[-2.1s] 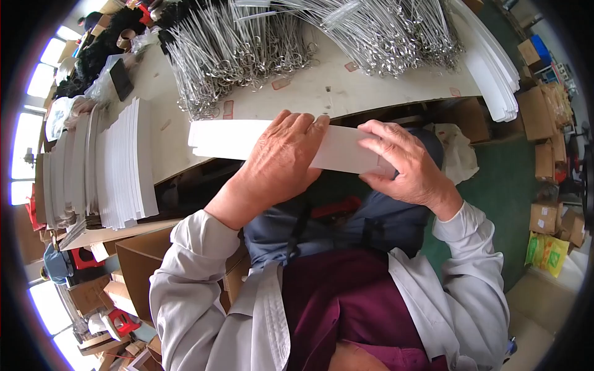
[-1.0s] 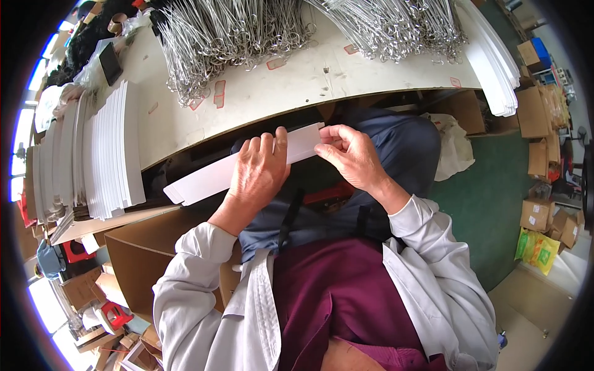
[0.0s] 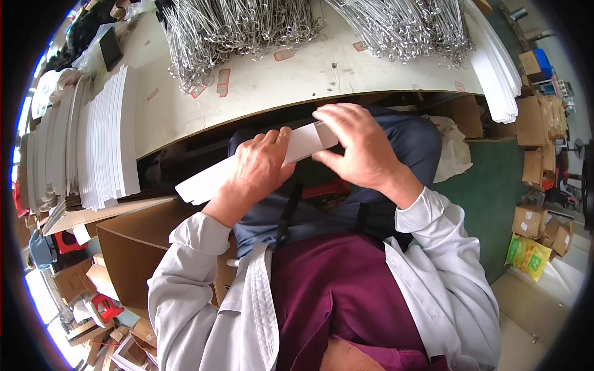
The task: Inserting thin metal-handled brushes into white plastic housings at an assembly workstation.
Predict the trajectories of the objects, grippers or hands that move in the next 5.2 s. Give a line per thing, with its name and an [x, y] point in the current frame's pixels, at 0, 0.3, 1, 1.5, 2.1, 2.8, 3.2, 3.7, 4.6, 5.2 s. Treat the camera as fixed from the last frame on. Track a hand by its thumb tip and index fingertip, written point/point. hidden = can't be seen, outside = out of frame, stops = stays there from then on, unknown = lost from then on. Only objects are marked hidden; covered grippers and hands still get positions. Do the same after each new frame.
long white cardboard box: [255, 167] [257, 167] [263, 128] [253, 90] [261, 95] [266, 99] [270, 123] [256, 175] [280, 186] [285, 186]
left hand: [287, 165]/[288, 128] [293, 166]/[293, 132] [256, 148]/[249, 107] [263, 98]/[251, 69] [251, 116]/[235, 85] [210, 138]/[197, 107] [210, 166]/[205, 135] [282, 175]/[264, 144] [306, 187]/[289, 153] [307, 182]/[285, 159]
right hand: [319, 150]/[321, 116] [312, 157]/[304, 126] [308, 132]/[298, 96] [304, 84]/[290, 57] [306, 100]/[298, 65] [322, 107]/[326, 61] [336, 106]/[327, 84] [313, 147]/[316, 117] [299, 172]/[300, 174] [300, 176]/[297, 159]

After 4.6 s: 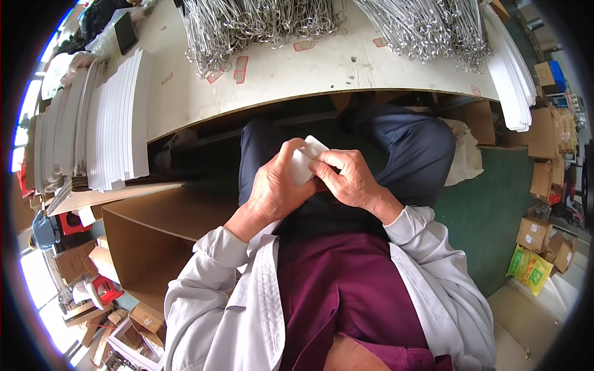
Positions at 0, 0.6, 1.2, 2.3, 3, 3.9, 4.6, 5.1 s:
left hand: [318, 179]/[304, 144] [319, 175]/[299, 150] [316, 174]/[296, 150] [315, 179]/[297, 157] stops
right hand: [312, 164]/[313, 166] [313, 168]/[311, 150] [301, 162]/[300, 154] [311, 154]/[314, 161] [311, 157]/[316, 164] [307, 171]/[308, 159] [304, 177]/[302, 156] [306, 172]/[301, 156]

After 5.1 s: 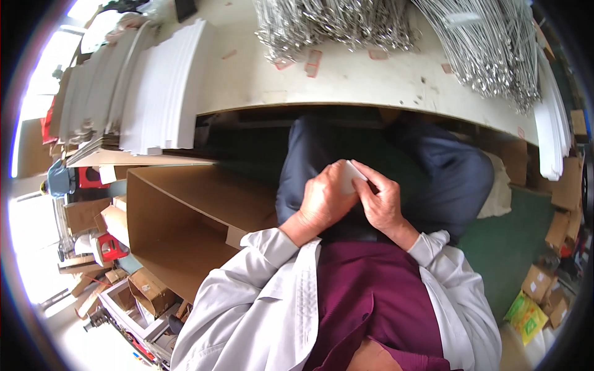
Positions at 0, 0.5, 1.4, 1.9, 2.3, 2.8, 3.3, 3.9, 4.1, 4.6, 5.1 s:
long white cardboard box: [348, 183] [277, 161] [221, 74] stops
bunch of black-bristled wire brushes: hidden hidden hidden hidden hidden hidden outside outside outside [280, 15] [201, 4]
left hand: [354, 184]/[344, 163] [274, 156]/[272, 143] [220, 53]/[212, 50] [275, 3]/[275, 3] [269, 32]/[267, 36] [276, 34]/[275, 33] [302, 50]/[304, 46] [276, 39]/[276, 37] [280, 43]/[283, 37] [286, 69]/[291, 56] [87, 52]/[108, 39]
right hand: [355, 178]/[353, 161] [378, 122]/[379, 109] [403, 89]/[402, 84] [400, 92]/[400, 84] [405, 90]/[402, 85] [405, 91]/[404, 86] [362, 63]/[360, 52] [293, 34]/[289, 16] [291, 32]/[289, 15] [292, 28]/[292, 8] [286, 28]/[288, 11]

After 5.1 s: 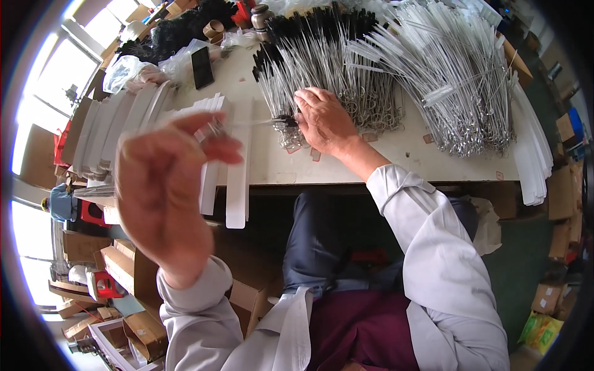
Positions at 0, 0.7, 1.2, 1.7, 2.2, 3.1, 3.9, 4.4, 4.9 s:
bunch of black-bristled wire brushes: [251, 123] [330, 171] [383, 185] [408, 208] [462, 191] [487, 183] [484, 170] [447, 170] [418, 217]
bunch of white-bristled wire brushes: hidden hidden hidden hidden hidden [473, 51] [449, 78] [416, 131] [427, 166]
left hand: [178, 153]/[187, 141] [260, 86]/[272, 89] [338, 129]/[339, 132] [367, 157]/[365, 159] [422, 112]/[414, 111] [480, 63]/[476, 54] [469, 11]/[465, 17] [420, 63]/[424, 73] [433, 184]/[451, 177]
right hand: [295, 115]/[296, 97] [341, 171]/[314, 187] [392, 193]/[380, 204] [413, 213]/[405, 222] [463, 196]/[449, 202] [490, 181]/[479, 181] [489, 167]/[477, 169] [453, 165]/[437, 172] [423, 184]/[408, 193]

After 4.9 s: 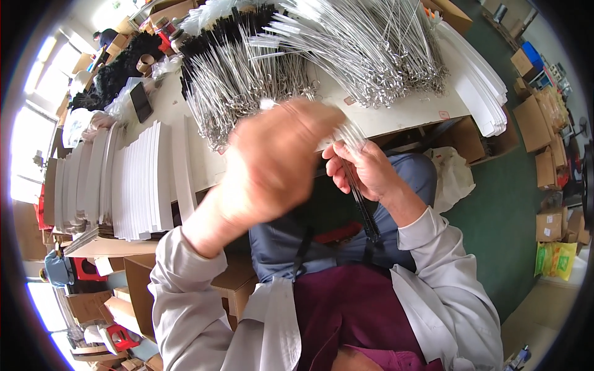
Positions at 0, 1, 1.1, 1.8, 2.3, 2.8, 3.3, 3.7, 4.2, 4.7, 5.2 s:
long white cardboard box: [183, 167] [183, 167] [183, 167] [182, 182] [176, 178] [176, 195] [170, 180] [179, 178] [190, 179] [199, 187] [208, 192]
bunch of black-bristled wire brushes: [349, 176] [332, 158] [330, 160] [309, 189] [303, 200] [301, 200] [299, 213] [300, 216] [300, 209] [294, 205] [276, 203]
bunch of white-bristled wire brushes: [325, 121] [338, 165] [336, 167] [306, 187] [299, 199] [298, 199] [295, 212] [296, 215] [296, 209] [292, 207] [275, 203]
left hand: [316, 132]/[332, 118] [313, 214]/[318, 202] [287, 200]/[284, 189] [185, 189]/[191, 194] [174, 174]/[190, 176] [180, 192]/[186, 208] [172, 173]/[179, 159] [181, 169]/[189, 155] [199, 173]/[208, 162] [202, 179]/[214, 172] [208, 183]/[222, 177]
right hand: [342, 142]/[329, 155] [331, 150]/[320, 164] [330, 153]/[320, 166] [307, 186]/[308, 194] [298, 201]/[300, 206] [298, 201]/[299, 206] [294, 215]/[293, 208] [297, 220]/[296, 212] [302, 214]/[302, 207] [302, 212]/[303, 207] [316, 215]/[321, 202]

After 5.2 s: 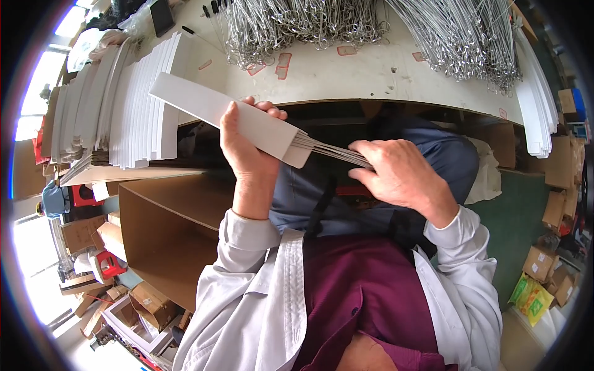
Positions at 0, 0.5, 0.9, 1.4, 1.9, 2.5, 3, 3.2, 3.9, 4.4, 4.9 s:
long white cardboard box: [230, 116] [237, 114] [266, 122] [282, 159] [292, 188] [311, 188] [322, 186] [325, 183] [331, 185] stops
bunch of black-bristled wire brushes: [311, 145] [286, 132] [282, 127] [302, 161] [346, 160] [343, 161] hidden hidden hidden hidden hidden
bunch of white-bristled wire brushes: [309, 145] [283, 132] hidden hidden hidden hidden hidden hidden hidden hidden hidden
left hand: [233, 105]/[252, 101] [244, 103]/[265, 100] [284, 117]/[310, 115] [320, 188]/[329, 148] [317, 188]/[318, 154] [329, 193]/[319, 159] [337, 192]/[322, 160] [337, 192]/[323, 153] [343, 193]/[339, 156] [342, 190]/[328, 160] [340, 191]/[328, 163]
right hand: [355, 171]/[364, 157] [341, 168]/[349, 134] [336, 132]/[340, 139] [340, 159]/[345, 155] [366, 146]/[359, 146] [357, 153]/[355, 147] [344, 177]/[342, 158] [358, 169]/[347, 163] [354, 171]/[351, 162] [340, 176]/[341, 170] [343, 167]/[344, 170]

